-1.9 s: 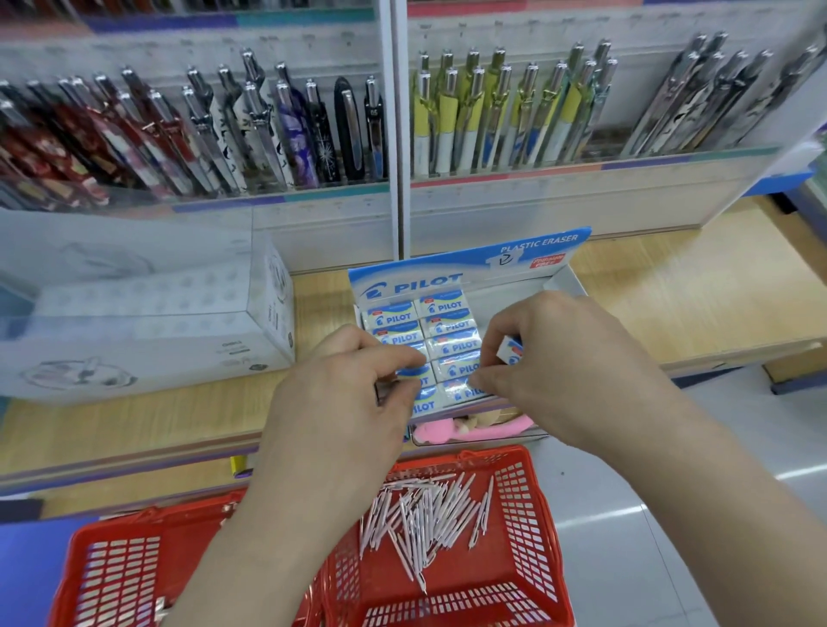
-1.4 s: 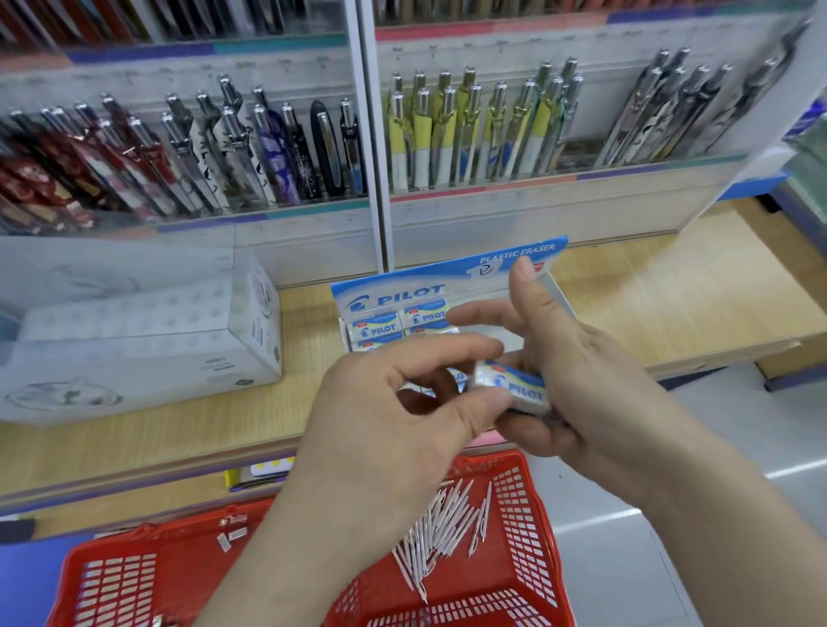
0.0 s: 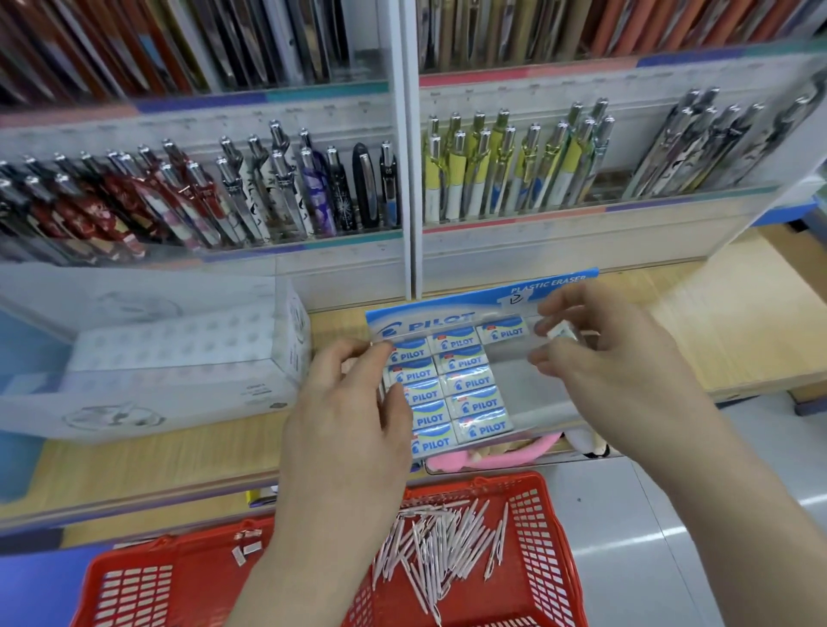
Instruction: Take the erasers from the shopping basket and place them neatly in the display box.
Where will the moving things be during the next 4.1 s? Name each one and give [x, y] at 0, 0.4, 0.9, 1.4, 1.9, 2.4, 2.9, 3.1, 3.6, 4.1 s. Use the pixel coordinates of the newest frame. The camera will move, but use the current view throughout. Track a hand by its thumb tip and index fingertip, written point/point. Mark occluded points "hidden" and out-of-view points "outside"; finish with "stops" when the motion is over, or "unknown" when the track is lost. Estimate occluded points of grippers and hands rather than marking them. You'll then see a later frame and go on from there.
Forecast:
white and blue Pilot eraser: [562, 334] [524, 393] [538, 365] [523, 352] [511, 349] stops
left hand: [400, 379]/[398, 335] [511, 416]/[563, 338] [529, 364]/[545, 378] [402, 398]/[411, 370] [409, 403]/[403, 351] [386, 404]/[384, 361] outside outside outside outside
right hand: [550, 339]/[533, 314] [511, 424]/[534, 256] [557, 382]/[530, 329] [540, 341]/[552, 344] [515, 358]/[513, 338] [547, 348]/[529, 324] outside outside outside outside

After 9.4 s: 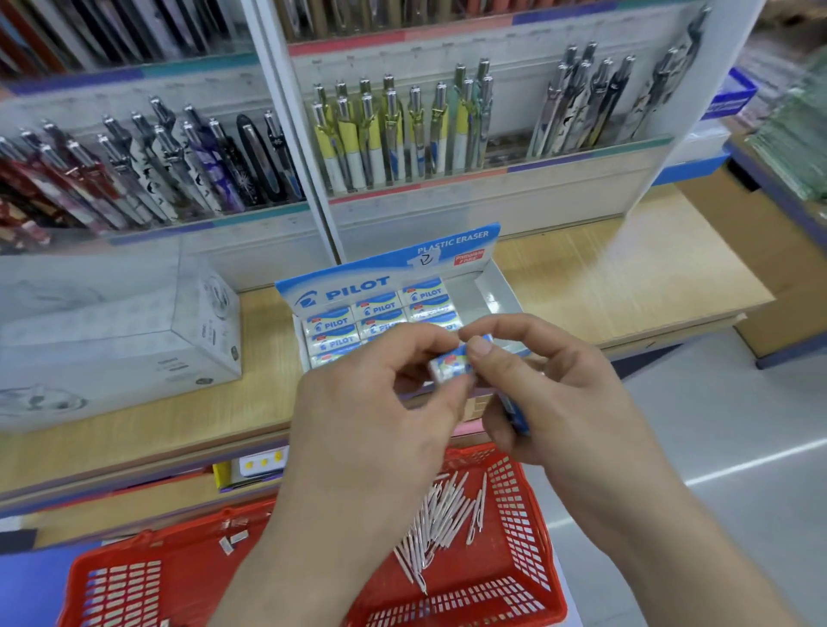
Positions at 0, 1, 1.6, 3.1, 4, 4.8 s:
white and blue Pilot eraser: [456, 363] [445, 336] hidden [427, 351] stops
white and blue Pilot eraser: [512, 411] [511, 313] [497, 376] [432, 370] stops
white and blue Pilot eraser: hidden hidden hidden [471, 339] [467, 298] [449, 282]
left hand: [487, 377]/[477, 348] [453, 342]/[439, 327] [531, 402]/[515, 300] [408, 347]/[430, 320] [421, 327]/[415, 306] [289, 378]/[312, 349]
right hand: [466, 344]/[456, 344] [482, 316]/[468, 320] [481, 329]/[465, 338] [468, 368]/[450, 267] [471, 308]/[464, 283] [465, 287]/[457, 274]

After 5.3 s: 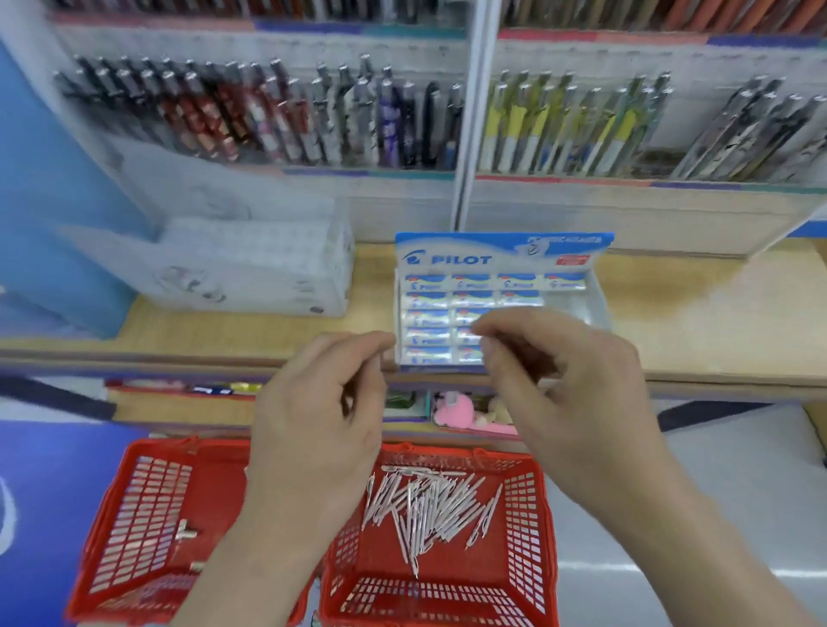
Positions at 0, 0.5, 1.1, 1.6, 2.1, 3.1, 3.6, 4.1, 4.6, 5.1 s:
white and blue Pilot eraser: hidden hidden hidden hidden hidden [100, 566] [151, 567] [387, 411] [486, 369] [591, 298]
white and blue Pilot eraser: hidden hidden hidden hidden hidden [157, 562] [220, 555] [422, 472] [543, 385] [651, 315]
white and blue Pilot eraser: hidden hidden hidden hidden hidden [176, 575] outside [442, 517] [561, 432] [611, 399]
left hand: [372, 359]/[392, 337] [108, 626]/[130, 602] [198, 565]/[200, 565] [216, 566]/[213, 552] [242, 554]/[247, 550] [139, 565]/[119, 549] [163, 584]/[175, 542] [419, 442]/[396, 419] [480, 393]/[499, 346] [596, 305]/[586, 283]
right hand: [487, 343]/[469, 333] [249, 547]/[235, 548] [272, 552]/[270, 535] [268, 549]/[264, 542] [267, 538]/[271, 538] [153, 548]/[131, 551] [161, 616]/[163, 558] [391, 432]/[380, 420] [497, 387]/[483, 370] [595, 315]/[596, 286]

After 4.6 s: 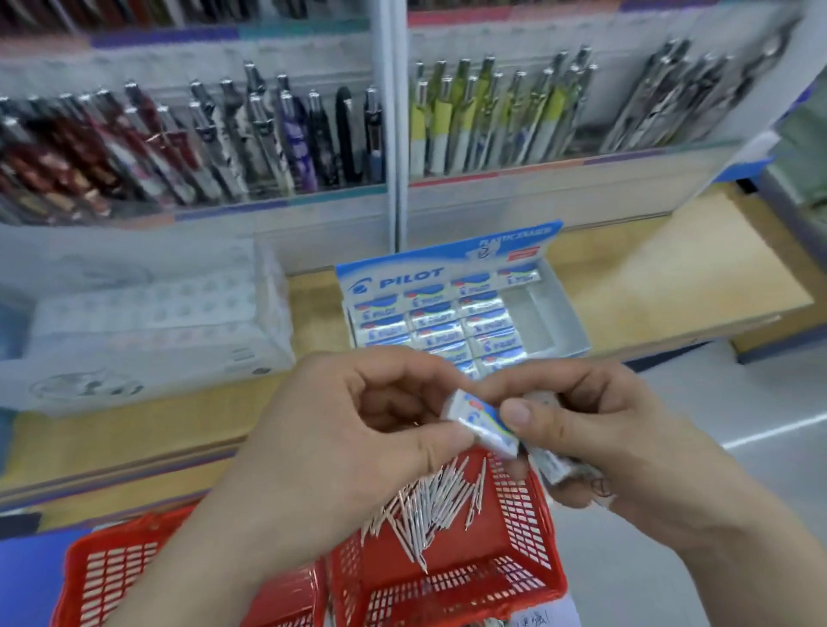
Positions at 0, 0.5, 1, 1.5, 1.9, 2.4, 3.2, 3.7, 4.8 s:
white and blue Pilot eraser: [482, 423] [554, 295] [534, 291] [548, 286] [561, 282] stops
white and blue Pilot eraser: [543, 420] [612, 298] [593, 310] [597, 287] [584, 300] [541, 293] [555, 301] hidden [560, 303]
white and blue Pilot eraser: [575, 472] [601, 402] [616, 361] [651, 326] [679, 339] [655, 324] [641, 307] [602, 279] [559, 320]
white and blue Pilot eraser: hidden hidden [621, 300] [656, 272] [655, 281] [652, 285] [674, 282] [660, 307] [653, 312]
left hand: [480, 448]/[487, 387] [560, 299]/[545, 277] [525, 304]/[516, 287] [600, 311]/[644, 260] [600, 327]/[589, 295] [540, 304]/[541, 278] [557, 290]/[564, 282] [596, 277]/[612, 287] [561, 334]/[549, 313]
right hand: [497, 439]/[472, 412] [560, 309]/[555, 278] [556, 310]/[570, 290] [625, 293]/[603, 247] [599, 294]/[588, 279] [611, 284]/[611, 254] [642, 276]/[623, 235] [639, 277]/[606, 251] [625, 296]/[602, 272]

